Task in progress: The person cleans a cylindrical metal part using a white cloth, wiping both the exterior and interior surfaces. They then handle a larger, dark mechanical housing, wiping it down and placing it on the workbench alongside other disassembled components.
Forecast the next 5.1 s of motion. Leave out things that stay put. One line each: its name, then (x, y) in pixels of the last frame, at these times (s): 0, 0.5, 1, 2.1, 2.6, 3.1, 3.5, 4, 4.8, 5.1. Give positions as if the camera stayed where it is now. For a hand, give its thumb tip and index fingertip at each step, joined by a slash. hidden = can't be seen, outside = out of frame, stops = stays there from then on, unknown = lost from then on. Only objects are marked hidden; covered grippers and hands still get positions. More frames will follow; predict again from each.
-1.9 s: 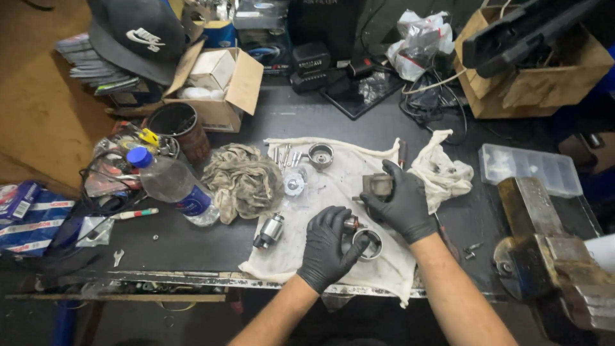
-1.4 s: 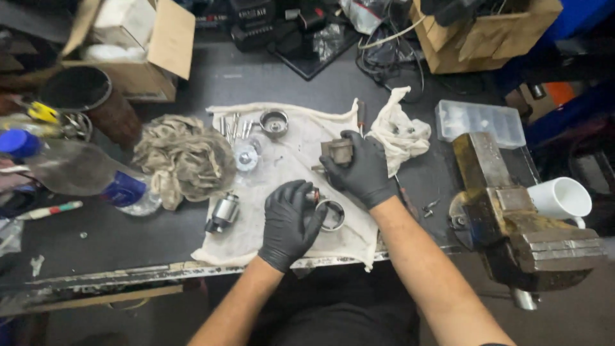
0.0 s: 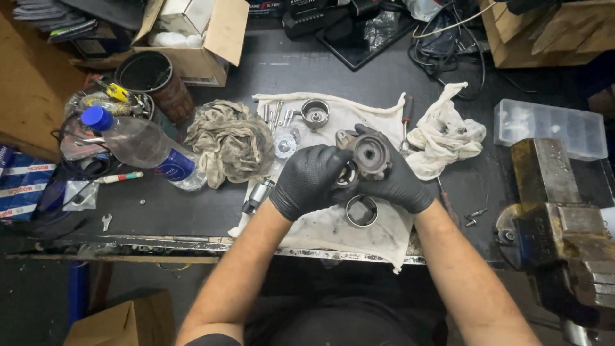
dirty grey-beige rag: (230, 142) (230, 142) (230, 142) (230, 142) (231, 139) (214, 144) (263, 152) (248, 163) stops
crumpled white cloth: (444, 135) (444, 135) (444, 135) (458, 145) (453, 145) stops
left hand: (362, 187)/(349, 156) (352, 174)/(356, 142) (314, 133)/(311, 90) (434, 141)/(445, 117) (236, 157)/(220, 165) (165, 104)/(160, 99) (260, 117)/(263, 114) (348, 169)/(355, 161) (354, 185)/(363, 172) (349, 176)/(360, 162)
right hand: (352, 187)/(364, 124) (353, 190)/(358, 129) (351, 178)/(361, 139) (341, 161)/(357, 135) (342, 168)/(358, 135) (346, 168)/(363, 134) (345, 167)/(366, 135) (345, 169)/(364, 140) stops

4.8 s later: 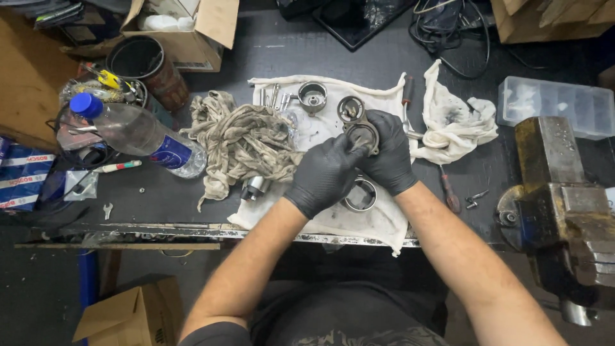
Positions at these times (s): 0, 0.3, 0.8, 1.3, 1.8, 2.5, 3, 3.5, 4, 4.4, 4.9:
dark cast metal starter housing: (358, 131) (359, 131) (358, 130) (360, 128) (371, 124) (363, 127) (361, 127) (361, 127) (352, 132) (358, 132) (356, 146)
copper and steel armature: (334, 173) (334, 173) (334, 173) (334, 173) (334, 173) (334, 173) (334, 173) (343, 173) (316, 162) (318, 164) (319, 168)
dirty grey-beige rag: (244, 144) (241, 145) (244, 145) (242, 147) (256, 136) (207, 105) (214, 108) (212, 122) stops
left hand: (353, 167)/(362, 153) (348, 158)/(359, 143) (348, 145)/(346, 141) (356, 150)/(364, 134) (232, 107)/(226, 80) (161, 85)/(152, 68) (248, 138)/(232, 122) (335, 184)/(341, 165) (327, 165)/(314, 143) (328, 168)/(315, 151) (330, 170)/(317, 151)
right hand: (347, 147)/(365, 117) (346, 149)/(362, 121) (345, 146)/(362, 121) (357, 132)/(365, 122) (350, 140)/(373, 113) (346, 143)/(367, 114) (351, 143)/(366, 117) (346, 148)/(367, 113) (347, 154)/(358, 114) (351, 153)/(366, 120) (354, 169)/(355, 120)

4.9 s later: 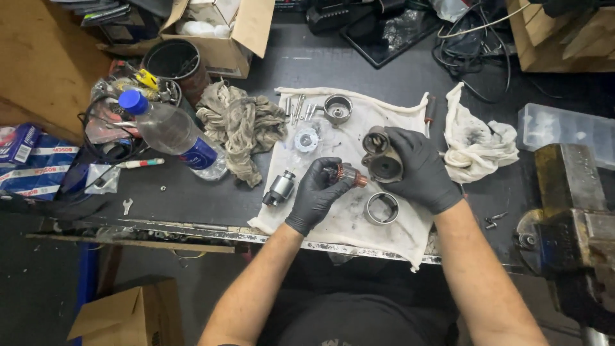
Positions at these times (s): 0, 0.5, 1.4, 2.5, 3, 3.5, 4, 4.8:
hollow steel cylinder: (381, 209) (381, 209) (381, 209) (375, 195) (363, 186) (364, 188) (362, 188) (369, 183)
left hand: (355, 179)/(342, 160) (351, 176)/(337, 157) (350, 176)/(337, 158) (388, 211)/(371, 175) (370, 205)/(357, 176) (366, 202)/(362, 174) (369, 209)/(353, 167) (383, 201)/(368, 149)
right hand: (378, 180)/(384, 132) (374, 188)/(386, 126) (410, 199)/(416, 161) (384, 176)/(386, 136) (382, 172)/(385, 134) (385, 169)/(387, 135) (397, 191)/(405, 159) (367, 200)/(373, 161)

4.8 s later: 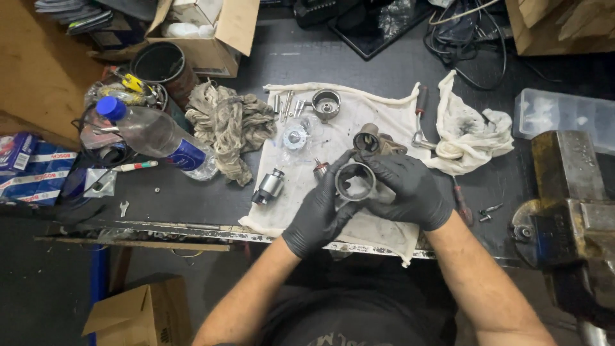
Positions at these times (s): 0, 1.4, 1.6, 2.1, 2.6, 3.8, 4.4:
dark cast metal starter housing: (375, 146) (372, 156) (373, 157) (371, 148) (389, 137) (379, 164) (382, 158)
hollow steel cylinder: (355, 182) (332, 195) (323, 200) (322, 192) (316, 196) (318, 184) (361, 175)
left hand: (367, 199)/(351, 147) (309, 198)/(350, 167) (301, 187)/(347, 168) (302, 174)/(323, 166) (296, 185)/(328, 162) (306, 179)/(321, 158) (362, 194)/(364, 153)
right hand: (354, 199)/(358, 159) (372, 186)/(375, 131) (377, 189)/(377, 133) (369, 179)/(373, 131) (374, 166)/(387, 129) (374, 201)/(366, 152) (359, 194)/(383, 149)

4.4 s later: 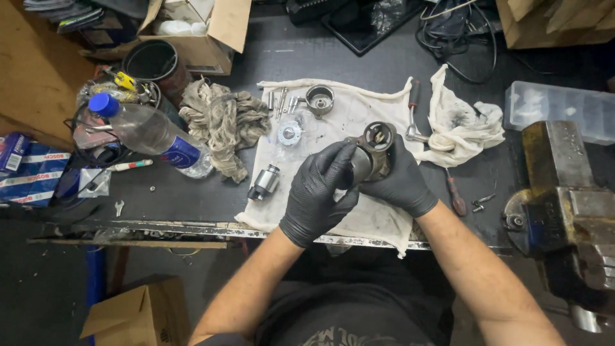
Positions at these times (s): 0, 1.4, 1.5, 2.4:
left hand: (356, 185)/(358, 143) (364, 180)/(344, 150) (366, 183)/(348, 151) (365, 180)/(342, 151)
right hand: (353, 186)/(376, 141) (351, 181)/(375, 146) (350, 184)/(372, 148) (355, 174)/(372, 144)

